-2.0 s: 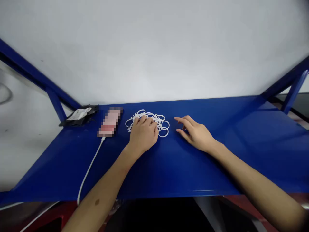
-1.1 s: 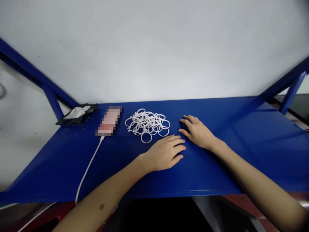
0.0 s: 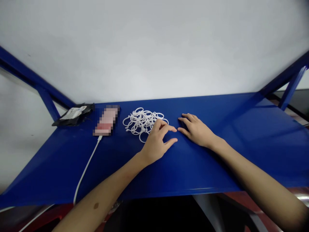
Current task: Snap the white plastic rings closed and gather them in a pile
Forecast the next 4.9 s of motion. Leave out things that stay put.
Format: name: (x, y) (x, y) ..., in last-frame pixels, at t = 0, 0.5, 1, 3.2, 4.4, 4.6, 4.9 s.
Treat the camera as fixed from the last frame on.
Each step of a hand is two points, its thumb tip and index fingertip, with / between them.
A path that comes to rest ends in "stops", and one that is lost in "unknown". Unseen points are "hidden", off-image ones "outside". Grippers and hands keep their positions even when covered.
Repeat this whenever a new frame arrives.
white plastic ring: hidden hidden hidden hidden (164, 117) (166, 120) (168, 122)
left hand: (174, 136)/(176, 131) (167, 129)/(169, 128) (155, 121)/(158, 119) (158, 123)/(157, 123) (163, 122)/(162, 124) (166, 125)/(165, 126) (168, 128)/(167, 130)

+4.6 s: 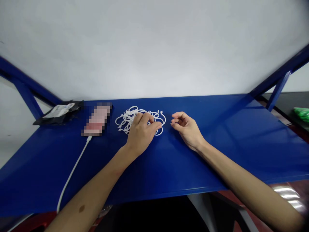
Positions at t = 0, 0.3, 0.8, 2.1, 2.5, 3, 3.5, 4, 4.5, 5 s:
white plastic ring: (160, 119) (163, 122) (165, 124) (164, 135) (162, 133) (187, 115) stops
left hand: (160, 125)/(159, 126) (162, 128)/(162, 129) (163, 127)/(162, 125) (157, 124)/(160, 123) (157, 123)/(156, 124) (150, 123)/(151, 122) (150, 123)/(154, 123) (159, 127)/(162, 125) (161, 126)/(160, 124) (161, 129)/(158, 127)
right hand: (170, 124)/(173, 117) (170, 121)/(173, 117) (169, 121)/(168, 120) (166, 130)/(164, 131) (166, 131)/(162, 131) (188, 112)/(187, 111) (187, 113)/(187, 112) (165, 127)/(161, 129) (165, 128)/(164, 130) (169, 124)/(165, 124)

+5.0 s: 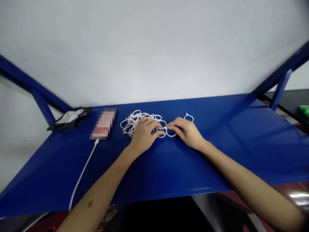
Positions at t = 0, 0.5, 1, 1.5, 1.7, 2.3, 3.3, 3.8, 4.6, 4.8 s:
white plastic ring: (171, 131) (181, 125) (190, 118) stops
white plastic ring: hidden (161, 130) (169, 126) (168, 138) (169, 140) (190, 119) (192, 125) stops
white plastic ring: hidden hidden hidden hidden hidden (160, 126) (169, 136) (171, 131) (185, 122) (185, 122)
left hand: (164, 131)/(161, 129) (163, 135)/(160, 136) (166, 130)/(163, 124) (167, 130)/(161, 127) (167, 131)/(161, 128) (160, 130)/(160, 130) (166, 129)/(161, 128) (162, 128)/(159, 120) (166, 130)/(165, 132) (169, 132)/(168, 125)
right hand: (172, 126)/(168, 126) (182, 116)/(182, 112) (172, 125)/(168, 122) (168, 133)/(165, 134) (168, 134)/(164, 136) (188, 112)/(186, 109) (168, 131)/(166, 131) (172, 126)/(170, 127) (170, 125)/(168, 121) (173, 123)/(170, 119)

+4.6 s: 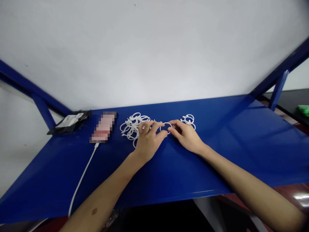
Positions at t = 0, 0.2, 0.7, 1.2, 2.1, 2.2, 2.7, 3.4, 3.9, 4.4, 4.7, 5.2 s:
white plastic ring: (167, 128) (169, 127) (168, 139) (169, 137) (178, 120) stops
white plastic ring: hidden hidden hidden hidden (169, 129) (171, 131) (169, 139) (168, 139) (188, 120) hidden hidden hidden
white plastic ring: hidden hidden hidden hidden hidden hidden hidden hidden hidden (166, 131) (168, 133) (166, 144)
left hand: (166, 133)/(165, 134) (168, 134)/(168, 127) (166, 130)/(159, 124) (165, 131)/(159, 126) (169, 135)/(168, 131) (167, 132)/(165, 127) (168, 132)/(164, 131) (164, 131)/(160, 128) (155, 130)/(153, 132) (167, 134)/(167, 134) (164, 131)/(163, 129) (165, 132)/(161, 132)
right hand: (169, 127)/(167, 124) (172, 125)/(169, 121) (167, 134)/(169, 136) (169, 132)/(168, 134) (170, 128)/(169, 126) (170, 128)/(168, 129) (168, 134)/(163, 135) (170, 134)/(164, 132) (186, 115)/(187, 112) (164, 133)/(167, 137) (169, 129)/(167, 134) (168, 139)/(162, 140)

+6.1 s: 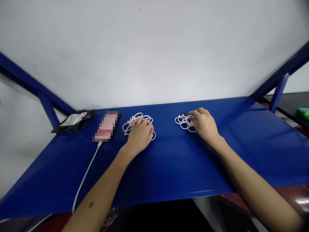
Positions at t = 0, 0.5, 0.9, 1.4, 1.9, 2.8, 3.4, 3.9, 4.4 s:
white plastic ring: (151, 135) (165, 137) (168, 137) (167, 138) (189, 118) hidden hidden hidden hidden
white plastic ring: (139, 143) (139, 143) (139, 143) (139, 143) (139, 143) (139, 143) (148, 141) (156, 133) (161, 134)
left hand: (152, 130)/(153, 131) (164, 131)/(165, 131) (165, 130)/(163, 127) (160, 131)/(159, 127) (141, 129)/(147, 129) (135, 124)/(146, 125) (138, 123)/(147, 123) (156, 126)/(157, 124) (161, 128)/(159, 125)
right hand: (191, 115)/(188, 114) (167, 135)/(167, 132) (169, 131)/(167, 131) (169, 135)/(166, 136) (188, 113)/(186, 113) (151, 158)/(144, 145) (150, 153)/(151, 145) (162, 136)/(159, 138) (164, 131)/(163, 131)

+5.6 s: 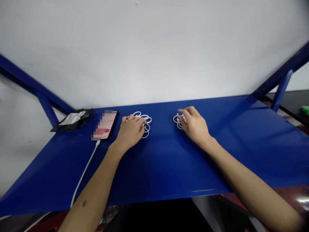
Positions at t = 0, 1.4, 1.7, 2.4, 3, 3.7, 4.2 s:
white plastic ring: (182, 122) (178, 130) stops
white plastic ring: hidden (157, 138) (158, 140) (181, 117) hidden hidden hidden
white plastic ring: hidden hidden hidden hidden (165, 128) (166, 141) (181, 118)
left hand: (144, 125)/(147, 125) (157, 130)/(155, 130) (159, 132)/(156, 130) (148, 131)/(144, 130) (165, 134)/(161, 132) (165, 129)/(158, 132) (138, 121)/(141, 120)
right hand: (179, 116)/(177, 112) (160, 134)/(159, 133) (162, 137)/(161, 141) (180, 114)/(178, 110) (168, 125)/(166, 122) (164, 135)/(165, 138) (182, 115)/(179, 112)

